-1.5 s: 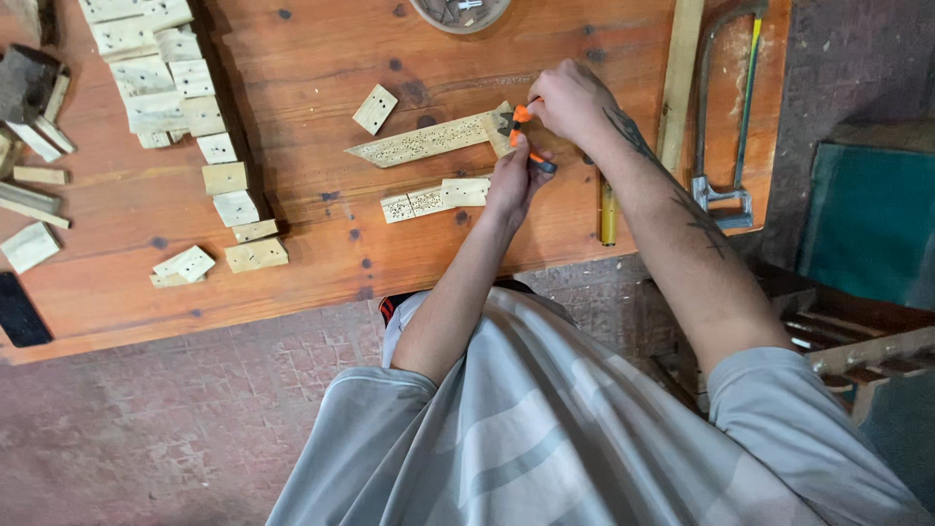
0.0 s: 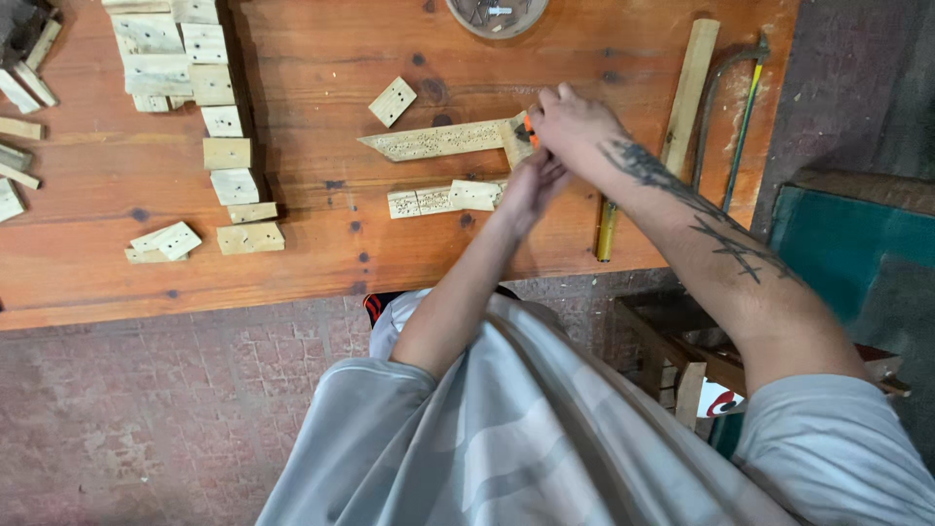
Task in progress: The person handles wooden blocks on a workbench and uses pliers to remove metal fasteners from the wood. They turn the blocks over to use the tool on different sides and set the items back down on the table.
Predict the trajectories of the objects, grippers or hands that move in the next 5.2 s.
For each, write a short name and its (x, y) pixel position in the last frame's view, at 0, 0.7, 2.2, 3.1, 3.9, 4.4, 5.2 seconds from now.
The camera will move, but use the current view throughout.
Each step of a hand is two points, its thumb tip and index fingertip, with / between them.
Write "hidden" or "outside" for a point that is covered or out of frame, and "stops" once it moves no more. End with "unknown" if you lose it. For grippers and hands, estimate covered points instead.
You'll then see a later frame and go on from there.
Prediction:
orange-handled pliers: (532, 134) (528, 126) (563, 149) (567, 162) (553, 149) (545, 137) (538, 124)
left hand: (545, 150)/(564, 144) (522, 146)/(516, 101) (513, 152)/(508, 101) (515, 133)/(518, 126) (559, 167)/(563, 175) (553, 143)/(566, 149) (548, 131)/(568, 133)
right hand: (538, 133)/(539, 102) (552, 145)/(552, 135) (578, 150)/(584, 166) (584, 157)/(578, 187) (567, 141)/(584, 146) (541, 114)/(568, 116) (559, 105)/(560, 85)

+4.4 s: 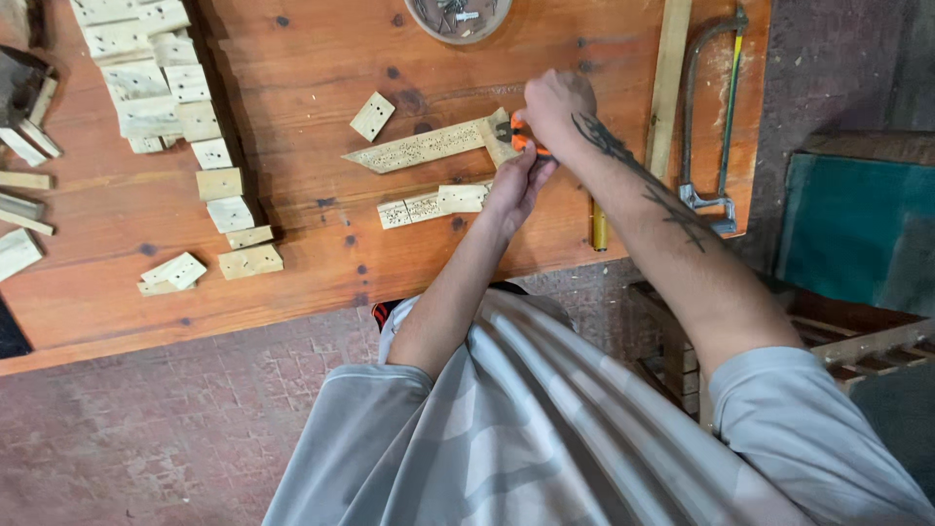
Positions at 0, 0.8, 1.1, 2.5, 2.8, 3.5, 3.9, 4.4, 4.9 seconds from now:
orange-handled pliers: (522, 136) (509, 125) (510, 123) (514, 123) (511, 121) (540, 111) (542, 139) (515, 151) (512, 152)
left hand: (531, 141)/(545, 145) (524, 130)/(545, 129) (519, 130)/(537, 133) (499, 142)/(487, 101) (498, 139)/(487, 101) (498, 141)/(488, 102) (497, 141)/(487, 102) (493, 146)/(480, 106) (484, 133)/(477, 117)
right hand: (514, 114)/(541, 113) (519, 106)/(520, 86) (526, 158)/(513, 85) (532, 117)/(532, 121) (541, 110)/(541, 108) (565, 133)/(579, 123) (555, 149)/(571, 150) (513, 163)/(545, 161) (510, 184)/(543, 157)

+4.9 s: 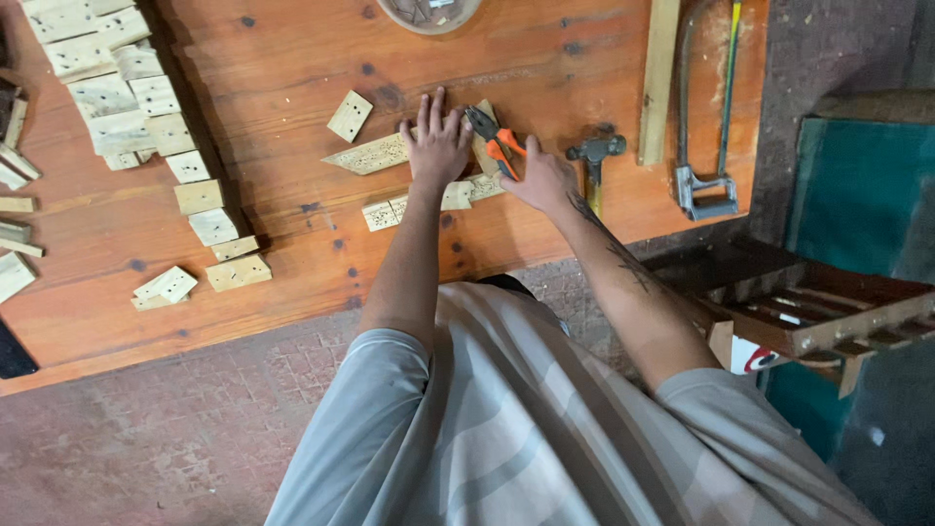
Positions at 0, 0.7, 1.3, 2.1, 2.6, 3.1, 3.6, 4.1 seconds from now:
orange-handled pliers: (498, 143) (503, 143) (502, 151) (508, 158) (507, 156) (502, 162) (505, 153) (503, 154)
right hand: (497, 177)/(531, 146) (494, 174)/(536, 149) (493, 186)/(530, 153) (511, 189)/(536, 160) (505, 171)/(528, 169) stops

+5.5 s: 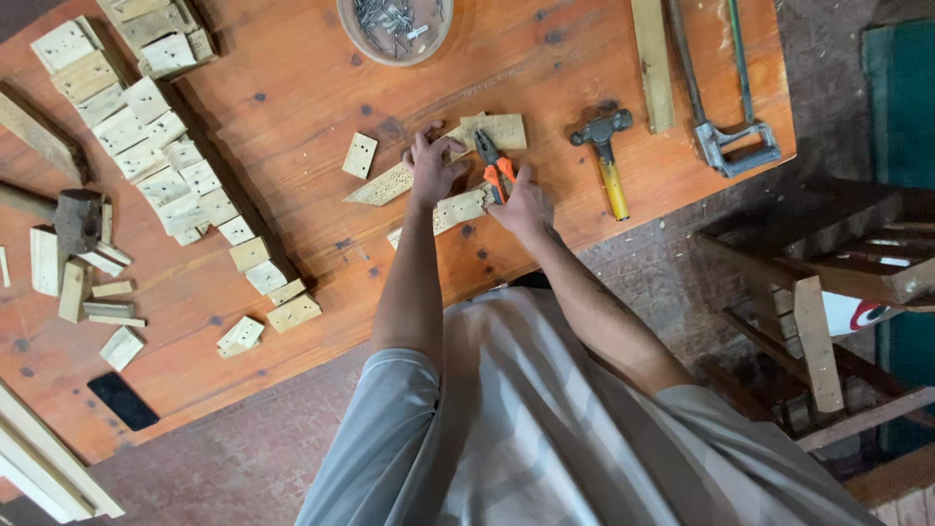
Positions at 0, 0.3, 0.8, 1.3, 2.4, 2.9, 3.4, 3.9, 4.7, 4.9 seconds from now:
orange-handled pliers: (497, 168) (494, 167) (496, 162) (543, 161) (543, 172) stops
left hand: (470, 164)/(457, 151) (467, 169)/(465, 150) (474, 154)/(456, 114) (475, 151)/(456, 117) (456, 151)/(440, 123) (460, 158)/(445, 128) (458, 157)/(444, 127) (458, 153)/(443, 125) (458, 154)/(440, 121) (468, 163)/(446, 123)
right hand: (489, 204)/(518, 178) (487, 207)/(518, 177) (496, 202)/(518, 176) (527, 198)/(551, 183) (480, 149)/(465, 115) (499, 156)/(471, 134) (495, 149)/(472, 135) (472, 150)/(484, 112) (484, 136)/(504, 130) (480, 128)/(497, 130)

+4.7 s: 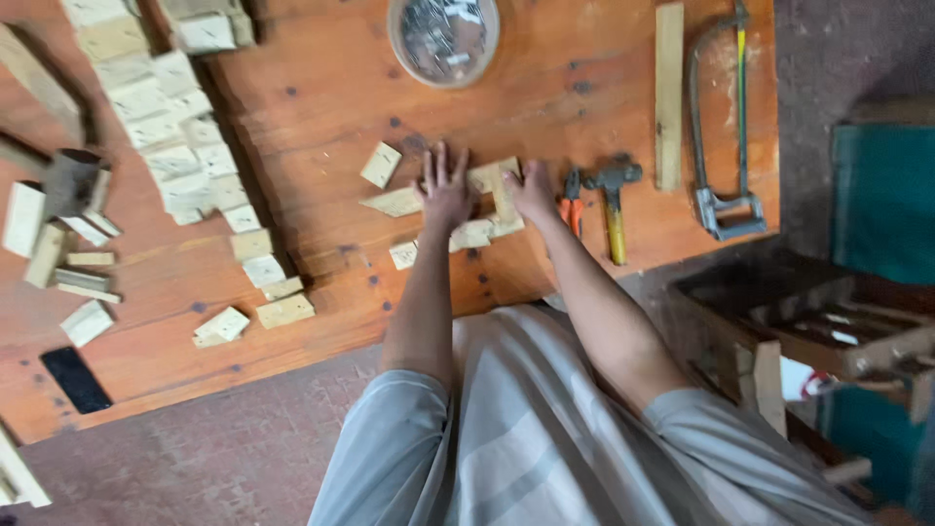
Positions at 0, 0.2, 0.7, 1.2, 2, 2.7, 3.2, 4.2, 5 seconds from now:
long pointed wooden slat with a small block nailed on: (443, 188) (442, 190) (438, 188) (462, 211) (335, 213) (386, 237) (396, 237) (449, 250) (467, 264)
left hand: (481, 187)/(469, 153) (489, 197)/(475, 157) (476, 188)/(458, 159) (475, 206)/(471, 173) (313, 194)/(335, 197) (354, 203)/(383, 217) (375, 201)/(398, 205) (445, 224)/(455, 223) (465, 244)/(474, 239)
right hand: (507, 174)/(526, 172) (506, 167)/(521, 171) (472, 177)/(503, 123) (476, 150)/(498, 113) (460, 165)/(466, 152) (382, 262)/(370, 138) (393, 260)/(393, 143) (458, 283)/(500, 220) (486, 290)/(530, 222)

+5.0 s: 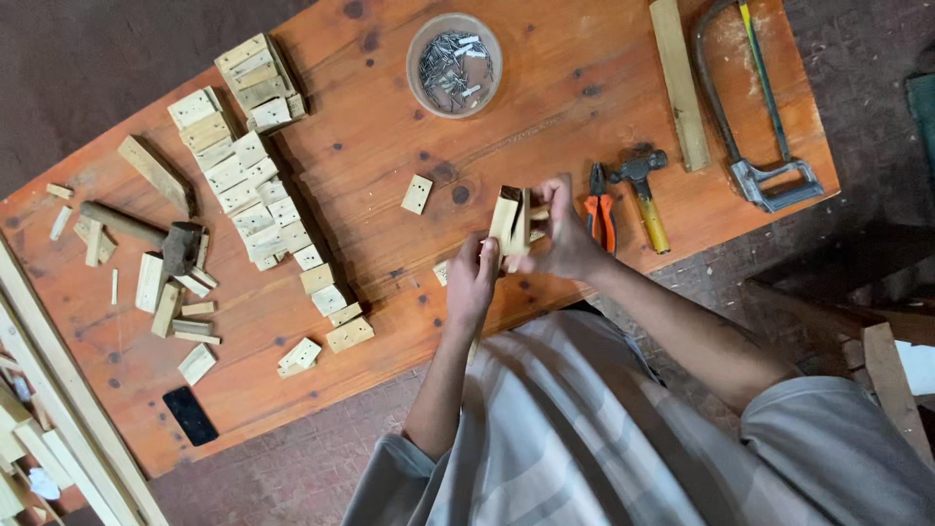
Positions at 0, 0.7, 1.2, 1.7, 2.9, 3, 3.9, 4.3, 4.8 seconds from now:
long pointed wooden slat with a small block nailed on: (494, 256) (477, 278) (469, 290) (494, 278) (456, 269) (456, 264) (468, 278) (474, 256) (483, 258)
left hand: (489, 239)/(499, 236) (466, 241)/(483, 245) (463, 258)/(475, 261) (492, 253)/(502, 254) (454, 262)/(463, 266) (457, 257)/(466, 263) (469, 222)/(491, 254) (464, 215)/(487, 238) (463, 213)/(496, 230)
right hand: (511, 273)/(544, 207) (482, 286)/(494, 189) (469, 279)/(484, 198) (496, 294)/(528, 204) (456, 272)/(465, 224) (457, 287)/(467, 219) (469, 243)/(473, 189) (466, 216)/(489, 176) (484, 199)/(488, 179)

